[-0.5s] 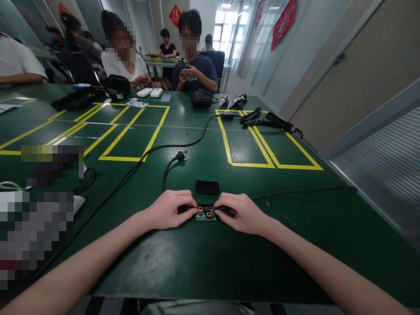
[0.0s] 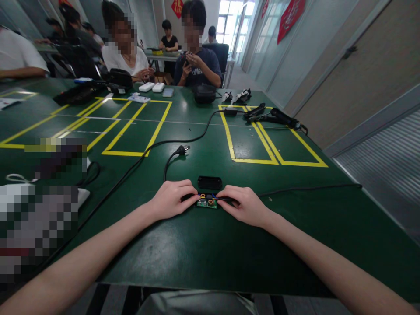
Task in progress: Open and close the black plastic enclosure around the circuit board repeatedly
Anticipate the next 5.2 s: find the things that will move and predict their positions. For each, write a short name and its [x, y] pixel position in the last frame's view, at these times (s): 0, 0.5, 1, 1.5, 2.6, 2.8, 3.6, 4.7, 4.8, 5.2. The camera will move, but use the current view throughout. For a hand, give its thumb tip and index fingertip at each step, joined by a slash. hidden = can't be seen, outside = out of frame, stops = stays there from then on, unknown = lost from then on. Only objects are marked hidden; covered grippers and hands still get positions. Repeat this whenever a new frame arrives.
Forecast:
black plastic enclosure cover: [210, 183] [210, 183] [210, 183] [210, 183] [207, 187] [207, 186] [208, 198] [209, 200] [210, 199] [212, 195]
left hand: [199, 196]/[196, 200] [192, 197]/[196, 198] [192, 198]/[193, 203] [191, 184]/[194, 184] [193, 185]/[194, 188] [193, 185]/[194, 187] [201, 204]/[199, 193] [208, 207]/[210, 191] [207, 204]/[210, 191] [206, 200]/[213, 180]
right hand: [219, 201]/[216, 201] [218, 199]/[217, 198] [221, 201]/[218, 205] [225, 187]/[218, 183] [219, 189]/[215, 183] [220, 189]/[215, 183] [216, 211]/[212, 199] [212, 206]/[206, 194] [213, 207]/[208, 193] [215, 200]/[212, 190]

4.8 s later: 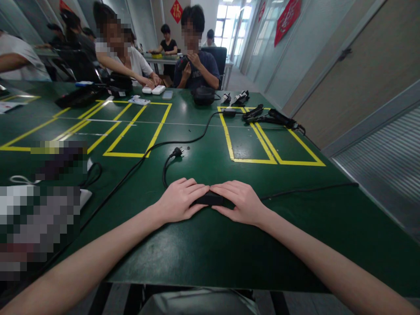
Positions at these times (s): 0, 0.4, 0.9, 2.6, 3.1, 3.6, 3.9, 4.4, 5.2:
black plastic enclosure cover: [210, 198] [212, 194] [206, 193] hidden hidden [305, 156] hidden hidden hidden
black plastic enclosure base: [210, 204] [211, 202] [206, 199] hidden hidden [298, 163] [298, 158] stops
left hand: [207, 204]/[210, 190] [206, 200]/[213, 180] [208, 201]/[205, 190] [203, 200]/[209, 196] [203, 200]/[209, 197] stops

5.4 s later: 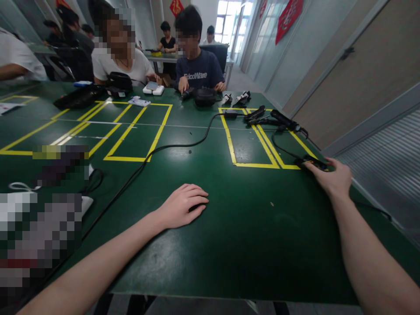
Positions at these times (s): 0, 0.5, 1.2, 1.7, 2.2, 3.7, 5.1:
circuit board with black power cord: [315, 163] [253, 174] [227, 201] [236, 181] [210, 202] [208, 197] [208, 209]
black plastic enclosure cover: hidden [249, 165] [199, 201] [200, 184] [208, 185] stops
black plastic enclosure base: [302, 164] [243, 173] [202, 221] [205, 218] [207, 216] stops
left hand: [205, 206]/[209, 205] [206, 205]/[211, 200] [203, 212]/[199, 205] [201, 211]/[209, 189] [207, 208]/[207, 194] [198, 198]/[198, 195] [196, 212]/[196, 212]
right hand: [304, 163]/[316, 161] [247, 177]/[249, 175] [223, 206]/[220, 197] [241, 183]/[240, 180] [217, 204]/[216, 200] [229, 196]/[222, 195] [225, 209]/[222, 211]

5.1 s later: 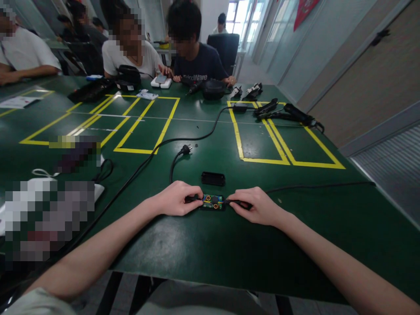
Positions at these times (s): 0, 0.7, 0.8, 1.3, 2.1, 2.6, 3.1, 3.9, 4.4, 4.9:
black plastic enclosure cover: [213, 179] [213, 179] [213, 179] [213, 179] [213, 179] [213, 182] [213, 183] [213, 185] [214, 192] [213, 193]
left hand: [201, 204]/[200, 204] [200, 196]/[198, 198] [199, 195]/[197, 199] [201, 192]/[197, 199] [202, 190]/[203, 187] [208, 204]/[211, 171] [208, 205]/[213, 175] [207, 203]/[214, 182] [209, 204]/[212, 191] [208, 201]/[213, 190]
right hand: [231, 203]/[227, 205] [230, 198]/[224, 196] [230, 197]/[223, 196] [229, 196]/[227, 201] [227, 195]/[229, 200] [225, 185]/[220, 178] [223, 188]/[223, 180] [225, 188]/[226, 186] [223, 199]/[227, 195] [220, 201]/[214, 191]

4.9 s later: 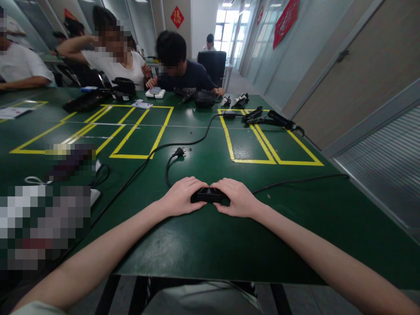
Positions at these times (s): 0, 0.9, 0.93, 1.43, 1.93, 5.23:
left hand: [204, 202]/[207, 191] [210, 204]/[210, 191] [210, 204]/[210, 190] [209, 193]/[199, 199] [213, 204]/[204, 193] [205, 202]/[211, 195]

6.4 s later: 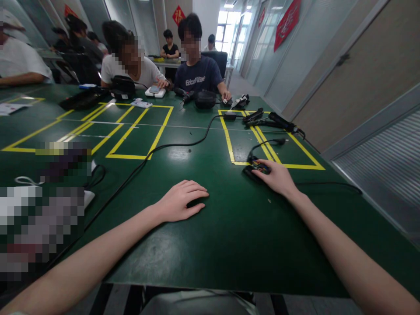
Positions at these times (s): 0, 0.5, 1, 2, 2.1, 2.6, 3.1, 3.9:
circuit board with black power cord: [260, 166] [218, 207] [216, 205] [212, 199] [212, 199] [211, 198] [210, 196] [209, 194]
black plastic enclosure cover: [253, 160] [237, 171] [211, 188] [209, 184] stops
black plastic enclosure base: [250, 172] [220, 223] [219, 221] [213, 212] stops
left hand: [205, 205]/[209, 198] [210, 221]/[211, 200] [208, 217]/[211, 196] [201, 199]/[202, 198] [200, 198]/[202, 194] [203, 202]/[203, 190] [200, 202]/[201, 192] [197, 196]/[200, 191]
right hand: [253, 170]/[253, 163] [214, 215]/[208, 203] [214, 212]/[209, 197] [210, 206]/[210, 194] [211, 206]/[210, 192] [216, 204]/[213, 192] [218, 205]/[214, 188] [223, 194]/[223, 196]

